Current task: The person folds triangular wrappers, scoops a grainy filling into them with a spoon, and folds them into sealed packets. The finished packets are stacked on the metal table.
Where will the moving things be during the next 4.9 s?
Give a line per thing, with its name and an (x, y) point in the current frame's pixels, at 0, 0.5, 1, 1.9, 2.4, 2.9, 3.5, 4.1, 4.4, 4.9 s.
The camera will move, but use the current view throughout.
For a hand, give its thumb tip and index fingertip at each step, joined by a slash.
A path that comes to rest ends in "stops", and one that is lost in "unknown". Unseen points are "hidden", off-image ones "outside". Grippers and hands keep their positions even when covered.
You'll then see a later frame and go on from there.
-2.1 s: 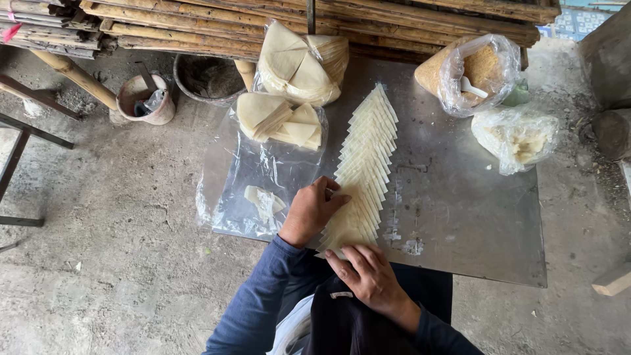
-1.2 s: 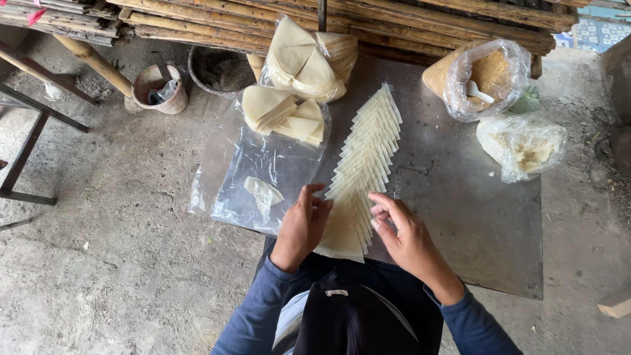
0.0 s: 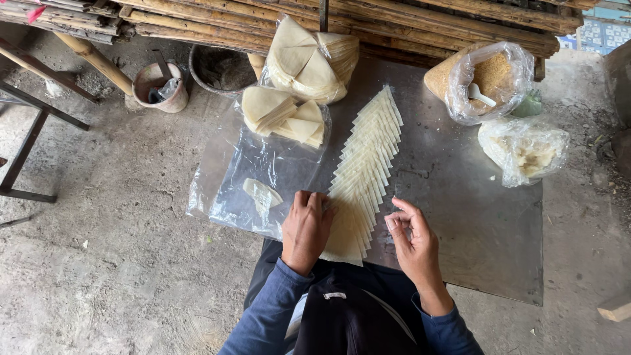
fanned bunch of triangular wrappers: (349, 230) (353, 222) (355, 223) (360, 219) (404, 220) (418, 194) (428, 129) (429, 142) (436, 139) (414, 141)
left hand: (332, 210)/(324, 200) (343, 206)/(335, 202) (344, 201)/(336, 196) (351, 196)/(343, 198) (416, 185)/(410, 181) (419, 159)/(414, 164) (412, 106)/(405, 109) (412, 122)/(405, 113) (411, 116)/(405, 110) (348, 206)/(350, 195)
right hand: (389, 221)/(394, 201) (384, 229)/(389, 210) (379, 243)/(385, 224) (390, 244)/(394, 225) (440, 214)/(419, 193) (447, 185)/(456, 167) (442, 118)/(455, 87) (447, 144)/(457, 115) (418, 186)/(416, 163) (413, 183)/(411, 163)

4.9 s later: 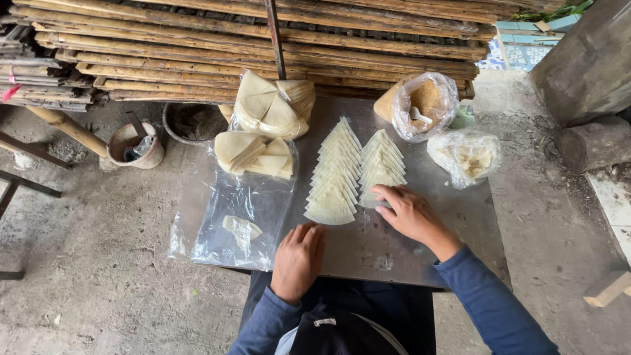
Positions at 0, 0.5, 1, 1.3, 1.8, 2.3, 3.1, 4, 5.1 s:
triangular pastry wrapper: (330, 205) (330, 205) (330, 205) (332, 206) (361, 169) (348, 216) (354, 236) stops
white plastic spoon: (420, 116) (420, 116) (420, 116) (420, 116) (420, 116) (420, 116) (420, 116) (420, 110) (438, 135)
left hand: (322, 239)/(323, 228) (312, 238)/(308, 225) (314, 238)/(310, 216) (317, 237)/(311, 211) (323, 237)/(314, 213) (320, 234)/(321, 222) (333, 242)/(330, 237) (334, 241)/(330, 236) (329, 243)/(324, 235)
right hand: (382, 208)/(376, 190) (344, 226)/(339, 207) (327, 215)/(324, 206) (338, 202)/(339, 190) (366, 164)/(369, 150) (352, 229)/(347, 217) (423, 166)/(432, 157) (430, 119)/(430, 112) (463, 150)/(460, 146)

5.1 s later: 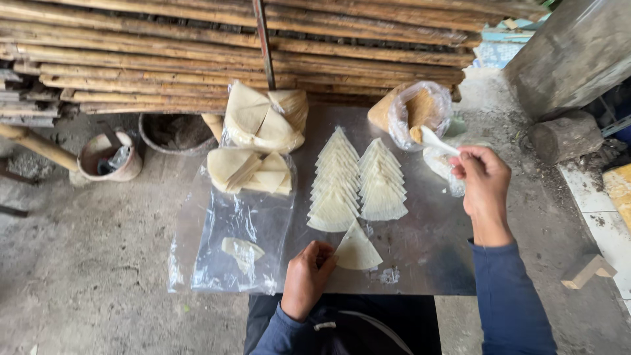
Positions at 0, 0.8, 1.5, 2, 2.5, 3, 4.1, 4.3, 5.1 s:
white plastic spoon: (436, 142) (373, 255) (366, 253) (367, 251) (366, 254) (436, 173) (411, 126) stops
left hand: (335, 258)/(329, 250) (334, 261)/(327, 247) (336, 257)/(332, 244) (335, 257)/(329, 245) (335, 258)/(330, 247) (341, 259)/(335, 249) (345, 260)/(343, 248) (346, 262)/(343, 247) (350, 265)/(351, 254)
right hand: (461, 156)/(458, 152) (407, 264)/(402, 255) (397, 269)/(391, 261) (397, 267)/(392, 260) (397, 269)/(392, 264) (471, 198)/(468, 193) (380, 268)/(378, 258) (381, 266)/(376, 257) (364, 263)/(364, 249)

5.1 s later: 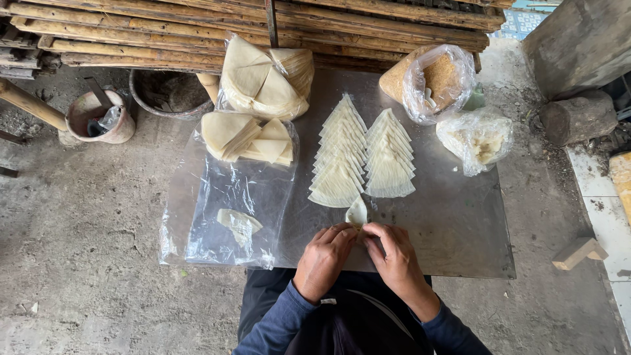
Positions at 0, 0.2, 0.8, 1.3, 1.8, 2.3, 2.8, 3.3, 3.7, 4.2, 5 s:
left hand: (353, 242)/(354, 232) (351, 242)/(353, 232) (354, 247)/(356, 230) (356, 253)/(355, 231) (348, 248)/(354, 236) (351, 241)/(353, 234) (354, 236)/(352, 219) (353, 248)/(350, 234) stops
right hand: (366, 241)/(367, 227) (365, 243)/(364, 230) (368, 245)/(362, 232) (369, 241)/(363, 230) (368, 250)/(363, 239) (366, 244)/(366, 235) (367, 241)/(366, 228) (363, 247)/(362, 238) (360, 252)/(363, 239) (362, 244)/(362, 235) (368, 245)/(368, 235)

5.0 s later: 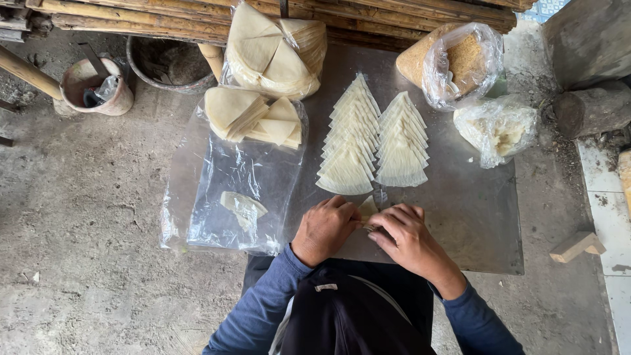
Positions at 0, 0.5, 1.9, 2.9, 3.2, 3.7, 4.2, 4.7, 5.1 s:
triangular pastry wrapper: (367, 212) (368, 211) (364, 208) (365, 205) (364, 204) (362, 204) (369, 205) (375, 221) (368, 272)
left hand: (360, 224)/(356, 218) (362, 220)/(357, 216) (359, 212)/(355, 207) (359, 205)/(358, 201) (359, 206)/(355, 200) (353, 212)/(360, 199) (362, 207)/(359, 199) (363, 217)/(364, 205) (330, 216)/(329, 203)
right hand: (372, 234)/(372, 224) (373, 228)/(370, 220) (368, 222)/(368, 212) (370, 214)/(370, 203) (372, 213)/(371, 205) (365, 227)/(369, 198) (375, 215)/(375, 195) (380, 229)/(382, 216) (376, 273)/(372, 269)

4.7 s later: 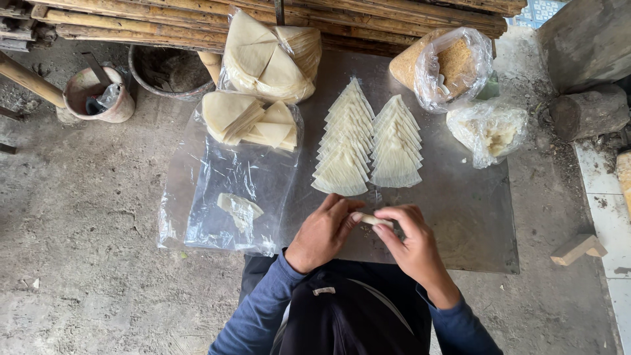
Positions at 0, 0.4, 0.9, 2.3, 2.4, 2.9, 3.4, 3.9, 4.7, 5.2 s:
triangular pastry wrapper: (372, 220) (367, 272) hidden hidden hidden hidden hidden hidden hidden hidden
triangular pastry wrapper: hidden (339, 172) (339, 172) (339, 172) (339, 172) (339, 172) (338, 176) (350, 164) (354, 210) (352, 219)
left hand: (360, 216)/(361, 205) (327, 215)/(326, 202) (320, 209)/(318, 194) (318, 188)/(311, 175) (318, 187)/(311, 178) (318, 185)/(309, 181) (326, 179)/(318, 177) (326, 179)/(322, 167) (331, 217)/(327, 214) (332, 223)/(326, 217)
right hand: (376, 228)/(379, 215) (375, 274)/(371, 270) (367, 295)/(358, 286) (350, 214)/(344, 184) (340, 212)/(340, 178) (345, 226)/(354, 180) (334, 198)/(340, 180) (358, 166)/(359, 159) (351, 239)/(344, 225) (442, 112)/(454, 95)

